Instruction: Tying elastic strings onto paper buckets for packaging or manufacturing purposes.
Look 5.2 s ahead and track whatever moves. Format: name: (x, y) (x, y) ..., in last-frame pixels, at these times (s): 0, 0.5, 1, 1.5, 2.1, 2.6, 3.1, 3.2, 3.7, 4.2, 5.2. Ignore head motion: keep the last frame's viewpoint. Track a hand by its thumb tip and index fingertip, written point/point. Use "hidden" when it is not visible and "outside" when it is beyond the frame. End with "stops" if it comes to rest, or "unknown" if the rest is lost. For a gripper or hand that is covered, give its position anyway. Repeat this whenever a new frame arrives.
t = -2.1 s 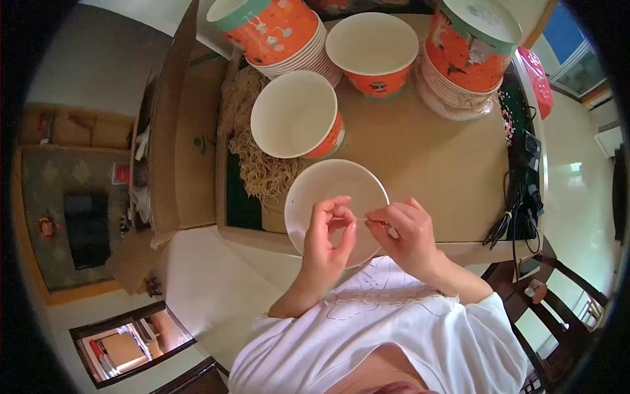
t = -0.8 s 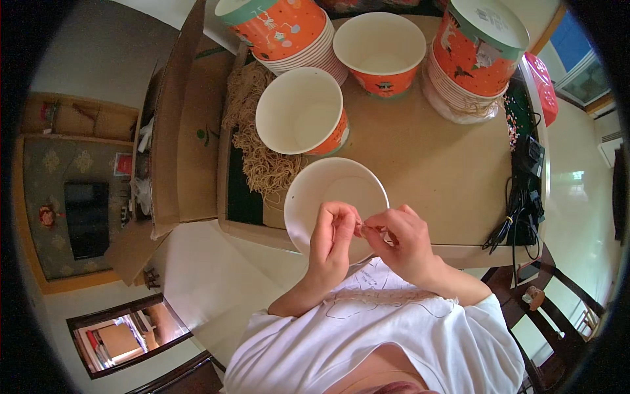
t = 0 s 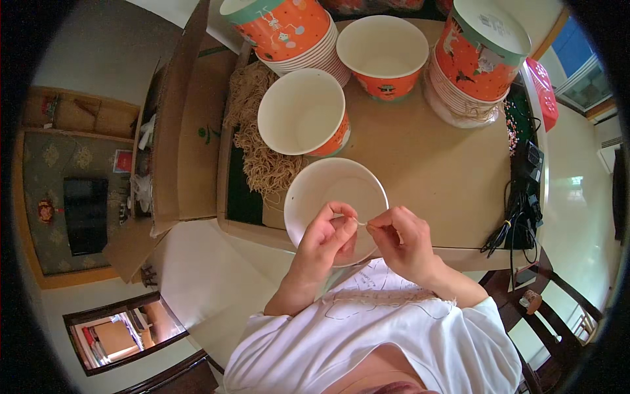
orange paper bucket: (337, 207) (332, 203) (328, 202) (319, 221) (378, 208) (379, 198) (385, 185) (381, 188) (378, 192) (379, 194) (361, 195)
beige elastic string: (361, 224) (360, 225) (359, 245) (319, 234) (357, 230) (354, 214) (357, 226) (357, 228) (359, 235) (389, 209) (401, 220)
left hand: (354, 227)/(355, 223) (346, 218)/(342, 221) (349, 250)/(344, 248) (284, 268)/(280, 266) (332, 189)/(332, 189) (344, 177)/(344, 176) (330, 198)/(330, 196) (364, 220)/(357, 213) (366, 227)/(366, 218) (390, 241)/(383, 219) (331, 226)/(344, 213)
right hand: (372, 230)/(375, 230) (370, 230)/(374, 229) (374, 243)/(376, 236) (375, 241)/(374, 231) (411, 263)/(400, 256) (381, 247)/(378, 229) (361, 237)/(359, 228) (360, 240)/(360, 229) (354, 248)/(361, 243) (423, 202)/(406, 206) (456, 197)/(444, 194)

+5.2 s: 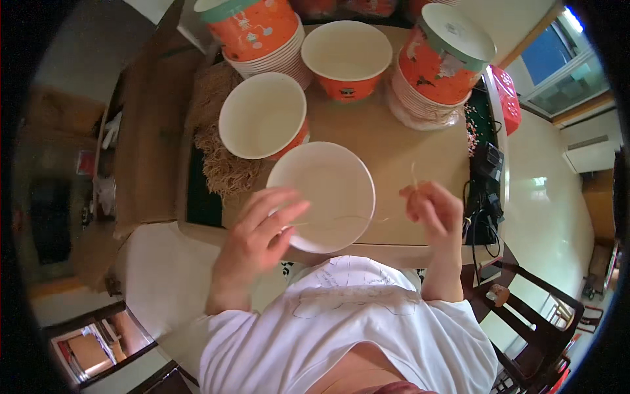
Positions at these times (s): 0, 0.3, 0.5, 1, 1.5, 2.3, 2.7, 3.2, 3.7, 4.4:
orange paper bucket: (321, 197) (321, 197) (321, 197) (321, 197) (319, 195) (304, 204) (307, 205) (312, 203) (321, 199) (321, 199)
beige elastic string: (359, 219) (362, 220) (358, 220) (357, 214) (375, 184) (346, 216) (348, 218) (352, 217) (354, 209) (357, 208)
left hand: (290, 225)/(302, 212) (355, 214)/(355, 212) (344, 208)/(348, 207) (349, 204)/(347, 215) (365, 217)/(359, 192) (325, 244)/(331, 207) (332, 246)/(337, 211) (343, 214)/(340, 212) (350, 207)/(342, 198) (363, 247)/(356, 229)
right hand: (414, 195)/(402, 192) (365, 226)/(361, 221) (366, 218)/(367, 212) (362, 215)/(362, 208) (381, 187)/(383, 183) (354, 220)/(356, 216) (353, 222)/(355, 216) (364, 237)/(365, 226) (361, 204)/(361, 198) (365, 207)/(361, 201)

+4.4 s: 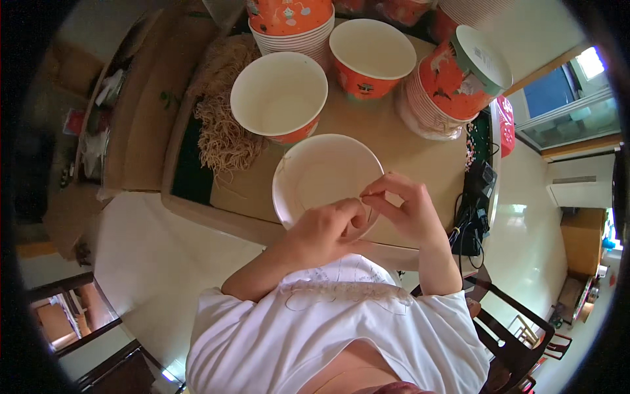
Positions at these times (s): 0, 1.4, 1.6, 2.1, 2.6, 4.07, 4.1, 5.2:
beige elastic string: (362, 202) (360, 218) (355, 208) (368, 217) (368, 209) (353, 214) stops
left hand: (363, 242)/(358, 223) (362, 225)/(366, 202) (359, 216)/(350, 209) (360, 232)/(362, 228) (362, 222)/(362, 218) (344, 215)/(348, 216) stops
right hand: (370, 202)/(367, 195) (366, 215)/(367, 208) (366, 218)/(365, 210) (372, 208)/(373, 203) (369, 211)/(372, 205) (355, 221)/(361, 214) stops

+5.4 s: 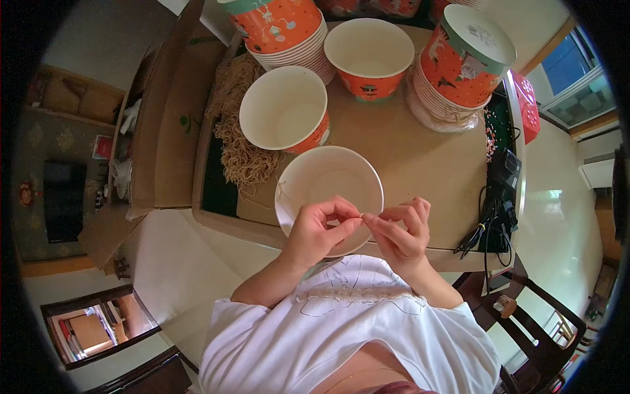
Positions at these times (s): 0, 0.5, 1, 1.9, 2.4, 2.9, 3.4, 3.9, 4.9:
orange paper bucket: (329, 199) (330, 199) (331, 199) (332, 198) (332, 198) (333, 199) (335, 199) (330, 215) (342, 210)
beige elastic string: (362, 217) (359, 219) (364, 218) (355, 214) (354, 216) (347, 214) (353, 222) (326, 225) (361, 214)
left hand: (356, 220)/(358, 220) (353, 217)/(360, 213) (348, 218)/(349, 214) (346, 214)/(348, 208) (346, 217)/(344, 217) (333, 207)/(333, 207) (339, 224)/(339, 222) (280, 222)/(284, 222) (319, 210)/(326, 211)
right hand: (370, 224)/(369, 217) (364, 226)/(371, 221) (365, 223)/(371, 215) (362, 220)/(369, 220) (357, 224)/(365, 221) (357, 225)/(363, 223) (363, 228)/(370, 221) (372, 237)/(372, 229) (377, 203)/(378, 198)

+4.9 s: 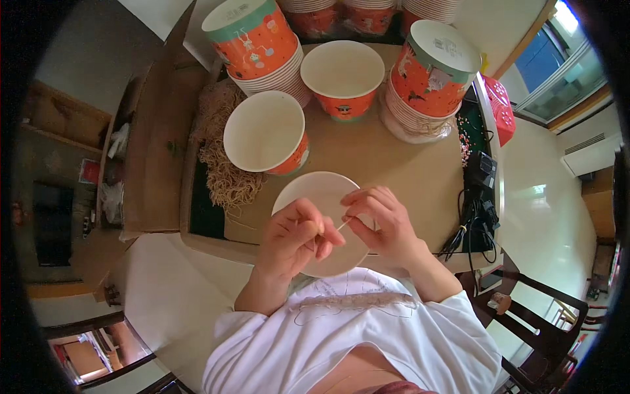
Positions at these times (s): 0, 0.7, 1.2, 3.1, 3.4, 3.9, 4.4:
orange paper bucket: (323, 223) (342, 225) (346, 224) (428, 65) (422, 73) stops
orange paper bucket: (266, 134) (266, 134) (266, 134) (331, 159) (355, 163) stops
beige elastic string: (342, 226) (328, 183) hidden hidden hidden hidden hidden
left hand: (302, 224)/(308, 224) (294, 199)/(300, 201) (306, 203)/(313, 199) (333, 207)/(339, 197) (304, 208)/(299, 200) (250, 218)/(250, 218) (111, 188)/(97, 175)
right hand: (357, 216)/(357, 211) (371, 176)/(375, 178) (368, 179)/(367, 185) (432, 122)/(426, 114) (386, 193)/(375, 195) (331, 247)/(319, 249) (326, 250)/(317, 249)

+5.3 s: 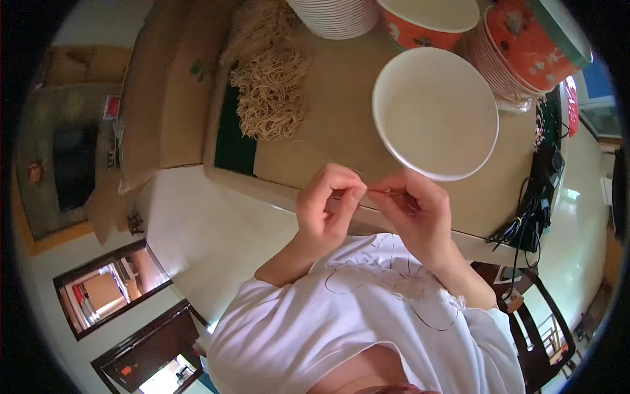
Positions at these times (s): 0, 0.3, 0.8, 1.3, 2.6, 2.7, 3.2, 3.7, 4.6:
orange paper bucket: (435, 113) (435, 113) (435, 113) (372, 137) (373, 144) (365, 141) (357, 139) (360, 121) (346, 131)
beige elastic string: (372, 191) (496, 238) (508, 185) (492, 175) (409, 191) (414, 188) (400, 197) (403, 184) (390, 189)
left hand: (360, 186)/(358, 186) (418, 188)/(431, 168) (373, 211)/(391, 165) (376, 181)/(388, 156) (398, 140)/(404, 148) (396, 139)/(403, 146) (397, 142)/(396, 141) (392, 169)/(405, 156) (393, 133)/(400, 141)
right hand: (378, 197)/(380, 190) (511, 231)/(518, 232) (452, 166)/(453, 158) (411, 170)/(414, 167) (377, 247)/(375, 233) (370, 246)/(368, 234) (410, 156)/(411, 136) (410, 141)/(411, 135) (410, 154)/(411, 139)

